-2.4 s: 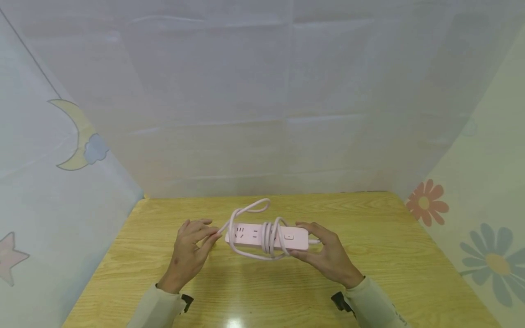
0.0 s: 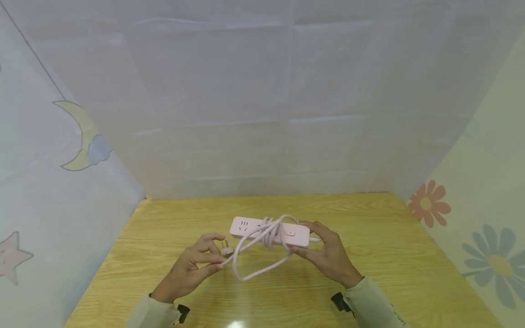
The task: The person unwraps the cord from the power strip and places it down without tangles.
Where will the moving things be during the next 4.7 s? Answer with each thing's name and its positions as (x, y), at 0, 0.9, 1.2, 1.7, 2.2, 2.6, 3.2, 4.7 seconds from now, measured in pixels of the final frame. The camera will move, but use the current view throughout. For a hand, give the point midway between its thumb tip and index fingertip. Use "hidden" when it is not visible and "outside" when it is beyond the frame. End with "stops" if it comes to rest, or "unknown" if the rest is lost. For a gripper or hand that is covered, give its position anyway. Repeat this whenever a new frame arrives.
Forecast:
left hand: (230, 268) (233, 286) (233, 290) (234, 295) (236, 296) (238, 298) (242, 301) (246, 288)

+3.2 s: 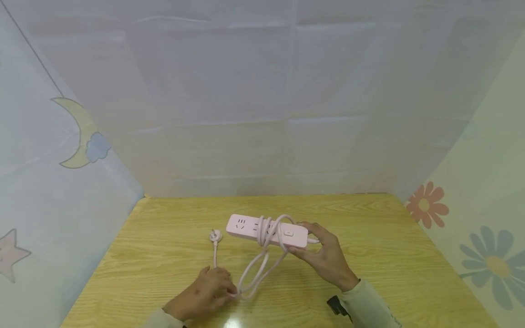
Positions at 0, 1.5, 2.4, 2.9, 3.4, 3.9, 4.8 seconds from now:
left hand: (240, 300) (244, 288) (224, 250) (224, 236) (234, 236) (250, 248) (268, 268)

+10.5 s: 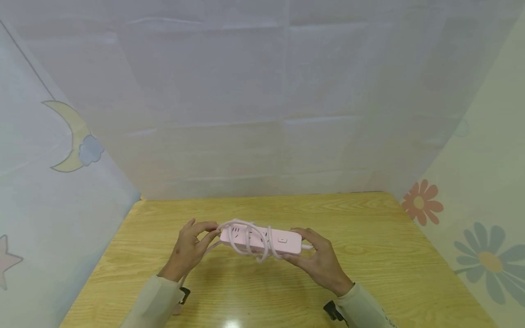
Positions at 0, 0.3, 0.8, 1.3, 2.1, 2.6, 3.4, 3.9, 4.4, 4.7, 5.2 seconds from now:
left hand: (224, 234) (223, 235) (222, 241) (222, 247) (222, 254) (222, 259) (221, 256) (225, 256) (257, 283) (266, 284) (265, 284)

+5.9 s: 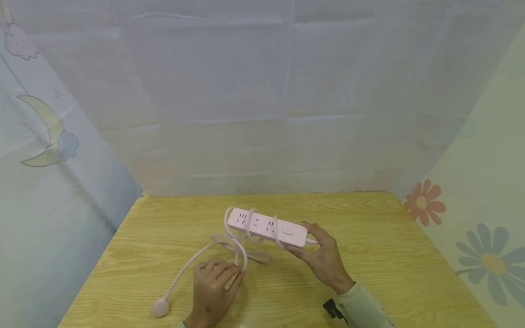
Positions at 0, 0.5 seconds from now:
left hand: (248, 273) (234, 266)

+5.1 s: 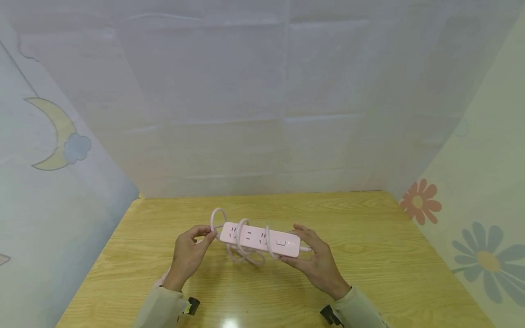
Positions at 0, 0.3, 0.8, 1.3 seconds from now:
left hand: (220, 233) (218, 230) (214, 226) (210, 223)

